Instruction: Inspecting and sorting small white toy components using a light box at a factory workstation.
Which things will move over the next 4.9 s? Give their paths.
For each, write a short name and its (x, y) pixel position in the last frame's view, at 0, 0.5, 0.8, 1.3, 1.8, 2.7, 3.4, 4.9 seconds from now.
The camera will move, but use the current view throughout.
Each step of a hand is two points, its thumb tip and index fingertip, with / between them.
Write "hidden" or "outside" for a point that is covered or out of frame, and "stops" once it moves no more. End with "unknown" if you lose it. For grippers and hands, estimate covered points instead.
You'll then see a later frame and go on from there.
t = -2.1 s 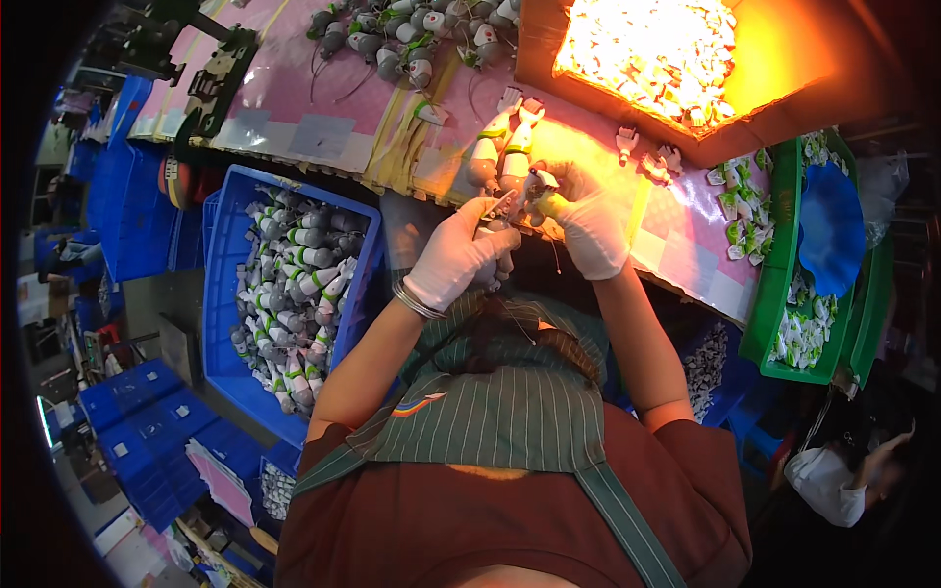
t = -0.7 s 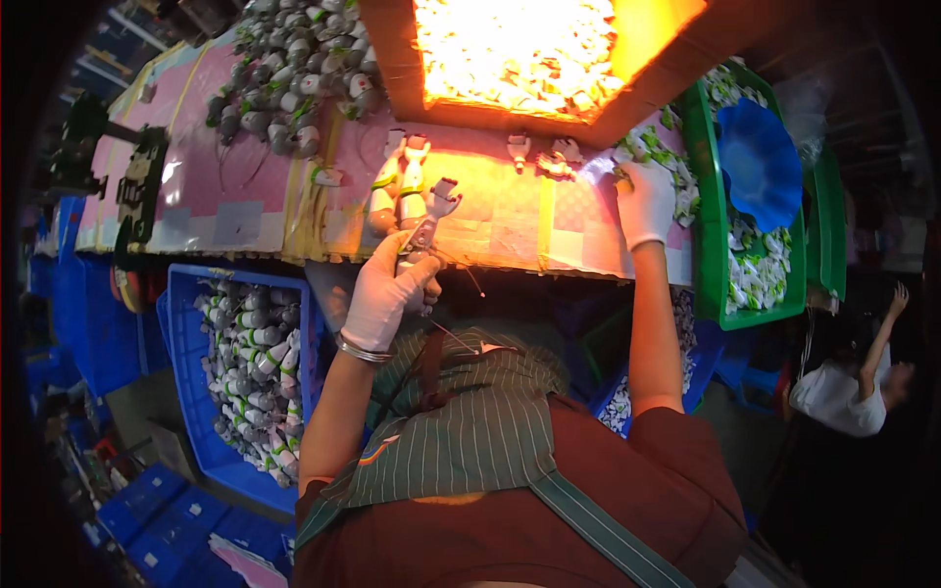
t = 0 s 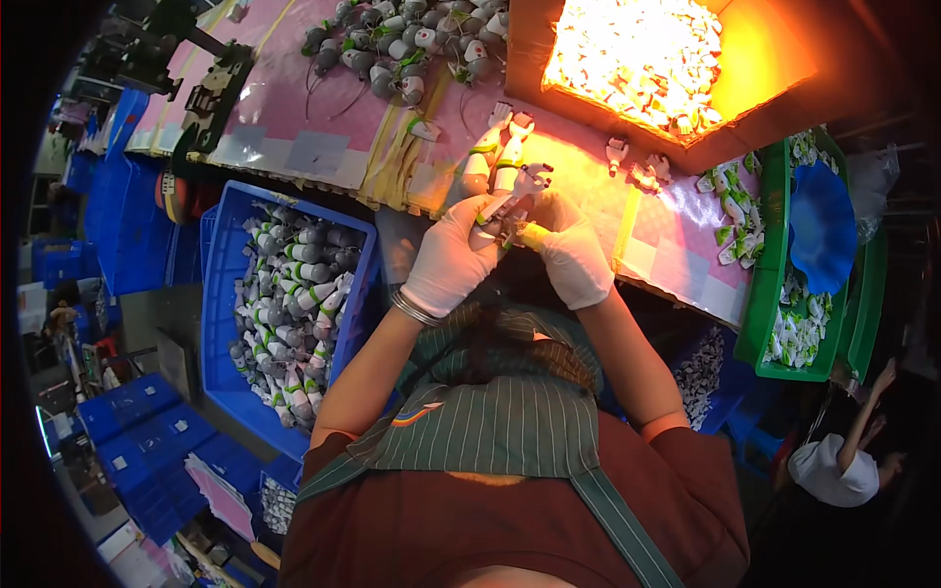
grey and white toy figure with green band: (496, 218) (500, 222) (498, 235) (471, 237) (453, 285) (482, 145) (474, 155) (474, 155)
grey and white toy figure with green band: hidden hidden hidden hidden hidden hidden (343, 67) (472, 240)
white plastic toy legs piece: (532, 179) (543, 186) (537, 207) (505, 231) (503, 178) (499, 111) stops
left hand: (507, 240)/(503, 201) (516, 244)/(511, 204) (513, 252)/(508, 222) (472, 247)/(472, 232) (483, 256)/(486, 278) (491, 136)/(471, 125) (368, 82)/(351, 84) (496, 258)/(489, 222)
right hand: (518, 227)/(518, 203) (518, 218)/(521, 186) (505, 222)/(507, 208) (514, 237)/(495, 239) (515, 255)/(506, 239) (529, 203)/(540, 176) (538, 204)/(543, 188) (497, 192)/(490, 195)

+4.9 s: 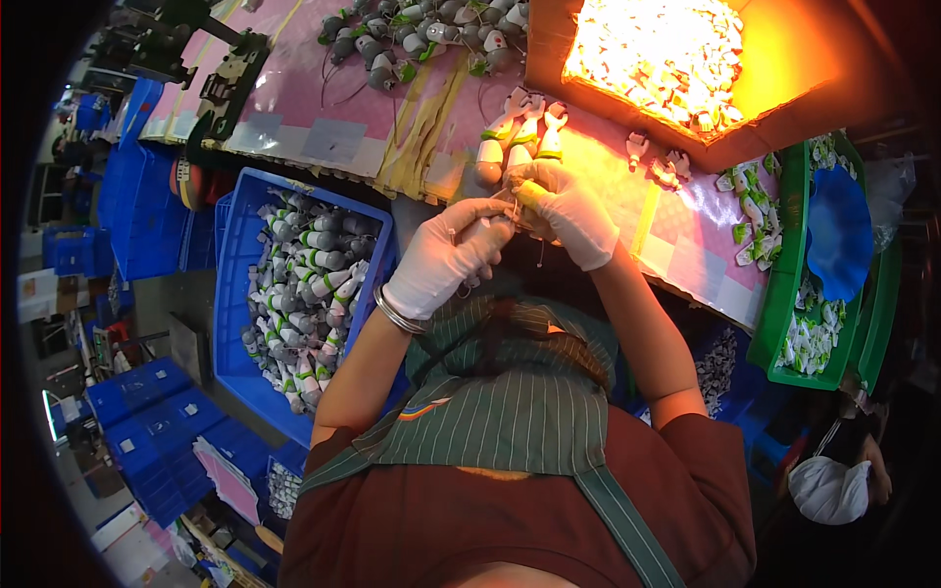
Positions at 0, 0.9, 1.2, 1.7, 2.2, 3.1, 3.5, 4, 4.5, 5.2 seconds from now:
grey and white toy figure with green band: (488, 231) (488, 222) (489, 202) (492, 213) (517, 219) (519, 218) (527, 213) (512, 206) (520, 204) (500, 205)
white plastic toy legs piece: (663, 173) (663, 173) (663, 173) (663, 173) (663, 173) (565, 180) (578, 172) (546, 151) (554, 148) (538, 145)
small white and green toy shell: hidden hidden hidden hidden hidden hidden hidden (732, 184) (635, 201) (534, 218)
left hand: (512, 250)/(506, 213) (511, 234)/(501, 197) (508, 213)/(501, 178) (513, 227)/(500, 201) (530, 236)/(527, 197) (546, 229)/(535, 211) (546, 226)/(535, 189) (529, 223)/(521, 197) (541, 230)/(534, 192) (523, 224)/(509, 178)
right hand: (515, 183)/(507, 186) (517, 182)/(508, 181) (524, 192)/(514, 208) (522, 197)/(520, 182) (537, 212)/(538, 186) (555, 188)/(552, 176) (554, 182)/(557, 167) (726, 187)/(726, 181) (639, 202)/(638, 186) (530, 229)/(526, 196)

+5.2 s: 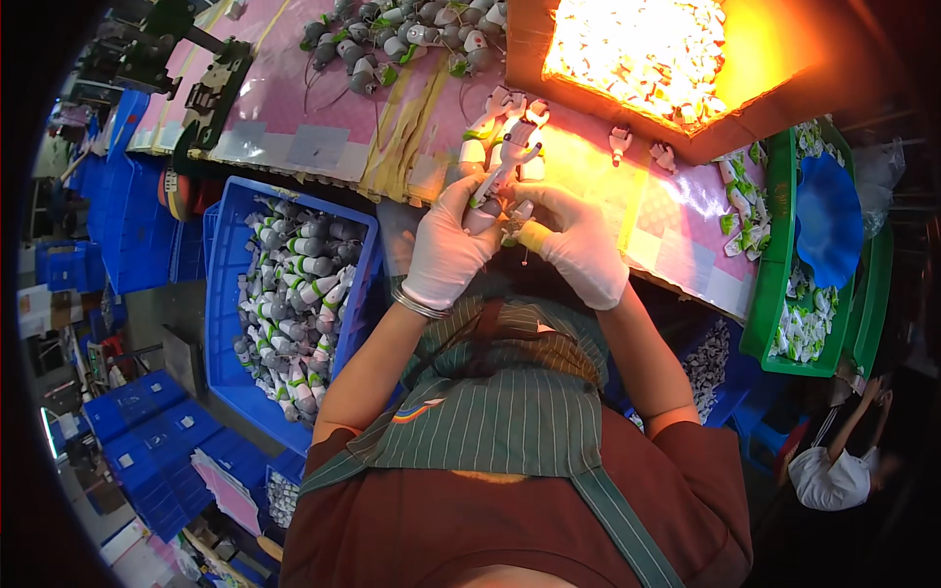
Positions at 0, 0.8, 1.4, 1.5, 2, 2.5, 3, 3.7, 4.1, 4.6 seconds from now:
grey and white toy figure with green band: (484, 204) (488, 210) (504, 225) (501, 227) (486, 233) (480, 216) (486, 145) stops
grey and white toy figure with green band: hidden hidden hidden hidden hidden hidden hidden (370, 131) (382, 120) (488, 240)
white plastic toy legs piece: (519, 143) (528, 153) (545, 178) (539, 186) (516, 235) (513, 160) (510, 104) stops
left hand: (507, 222)/(492, 177) (510, 228)/(502, 183) (518, 246)/(517, 206) (514, 246)/(510, 208) (490, 243)/(483, 227) (499, 202)/(503, 204) (507, 119)/(475, 107) (377, 99)/(380, 101) (386, 106)/(382, 94) (502, 219)/(514, 207)
right hand: (514, 227)/(509, 194) (512, 204)/(518, 173) (511, 210)/(512, 194) (507, 212)/(512, 199) (509, 237)/(517, 238) (531, 199)/(525, 173) (569, 184)/(577, 158) (548, 180)/(548, 160) (530, 187)/(523, 166) (548, 159)/(525, 143)

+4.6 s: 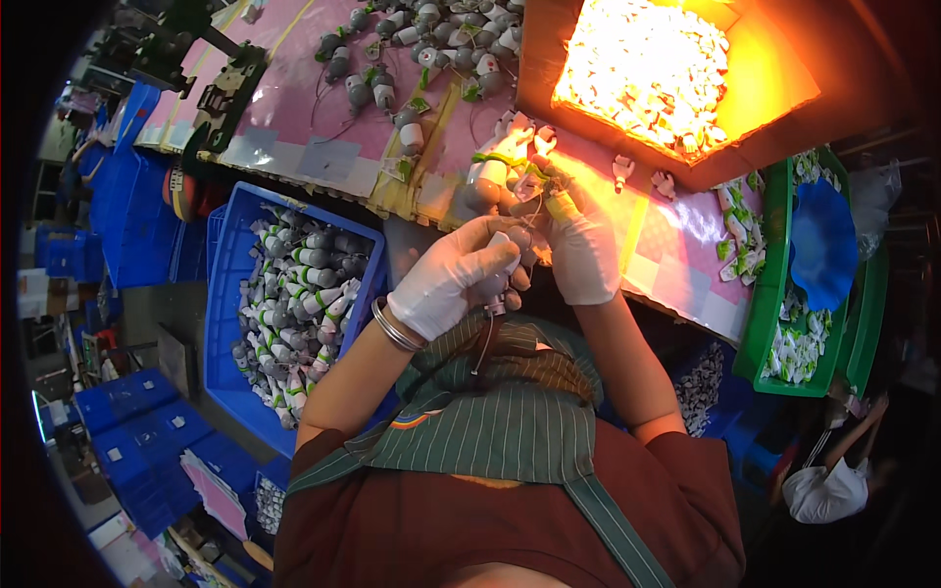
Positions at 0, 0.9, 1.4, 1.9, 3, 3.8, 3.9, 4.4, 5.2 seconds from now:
grey and white toy figure with green band: (497, 262) (483, 249) (484, 224) (484, 228) (504, 243) (511, 244) (511, 245) (511, 242) (522, 246)
white plastic toy legs piece: (622, 172) (622, 172) (622, 172) (622, 172) (622, 172) (563, 205) (562, 204) (554, 206) (565, 208)
left hand: (512, 242)/(522, 231) (507, 262)/(500, 225) (499, 236)/(495, 203) (513, 243)/(500, 223) (524, 264)/(518, 227) (534, 252)/(527, 236) (535, 253)/(527, 235) (536, 258)/(529, 237) (537, 268)/(535, 244)
right hand: (557, 186)/(534, 169) (520, 226)/(513, 216) (521, 213)/(506, 223) (513, 209)/(515, 198) (511, 233)/(509, 221) (555, 209)/(549, 197) (550, 210)/(543, 199) (544, 208)/(536, 194) (670, 190)/(666, 186)

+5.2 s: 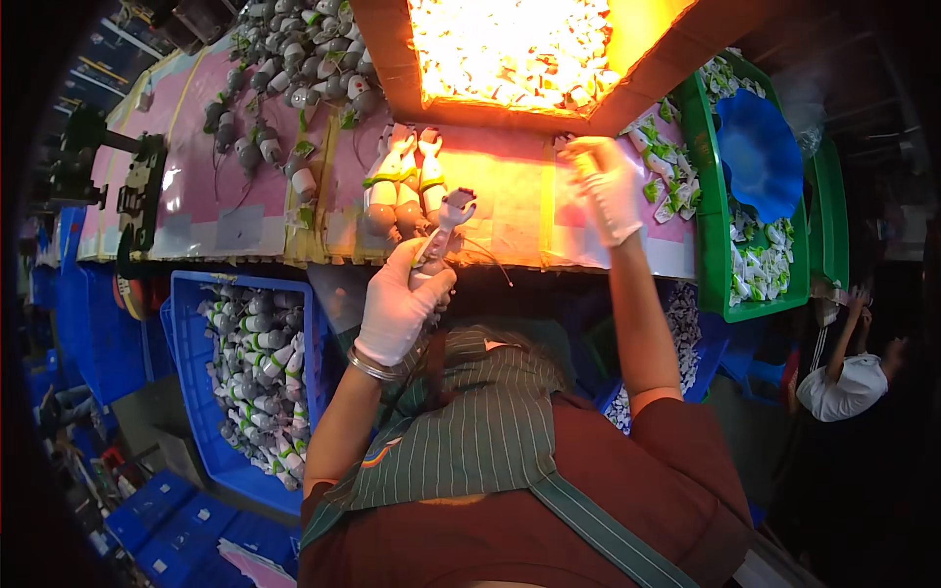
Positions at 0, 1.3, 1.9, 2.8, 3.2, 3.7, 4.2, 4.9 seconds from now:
grey and white toy figure with green band: (431, 257) (426, 263) (421, 271) (444, 231) (438, 204) (435, 197) (430, 196) (423, 194)
grey and white toy figure with green trim: hidden hidden hidden hidden hidden hidden (255, 127) (357, 265)
grey and white toy body with dangling green piece: (301, 178) (301, 178) (301, 178) (301, 178) (305, 178) (291, 152) (316, 133) (316, 133)
white plastic toy legs piece: (457, 207) (453, 204) (450, 263) (453, 153) (442, 152) (438, 143) (425, 145) (425, 145)
small white and green toy shell: (576, 159) (434, 251) hidden hidden hidden hidden hidden hidden
left hand: (452, 275)/(444, 251) (453, 279)/(434, 236) (428, 284)/(421, 267) (342, 223)/(342, 207) (308, 185)/(318, 169) (308, 161)/(297, 129) (251, 95)/(260, 91) (338, 248)/(359, 231)
right hand: (571, 150)/(569, 146) (430, 253)/(427, 231) (451, 274)/(457, 265) (456, 152)/(448, 162) (451, 148)/(446, 153) (441, 234)/(428, 183) (421, 226)/(414, 184) (397, 210)/(382, 203)

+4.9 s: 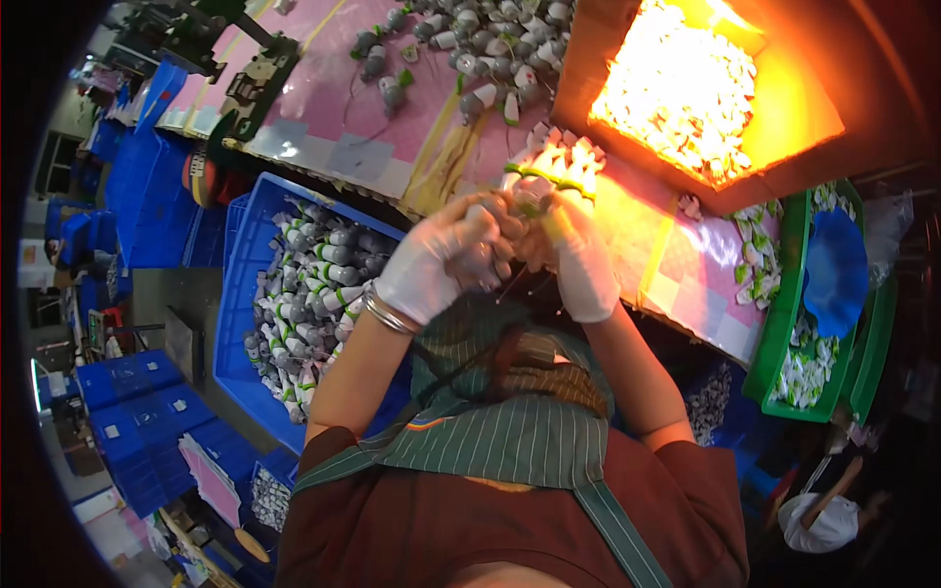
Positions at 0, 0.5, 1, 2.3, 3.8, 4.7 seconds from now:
grey and white toy figure with green trim: (493, 240) (507, 272) (520, 265) (507, 253) (539, 255) (552, 246)
white plastic toy legs piece: (690, 206) (690, 206) (690, 206) (690, 206) (661, 209) (595, 214)
left hand: (485, 217)/(503, 210) (530, 264)/(526, 252) (543, 281)/(526, 221) (515, 267)/(525, 229) (559, 267)/(549, 253) (562, 266)/(554, 227)
right hand: (544, 205)/(522, 193) (566, 228)/(556, 213) (547, 222)/(538, 213) (542, 241)/(530, 253) (657, 212)/(664, 206) (583, 225)/(577, 212)

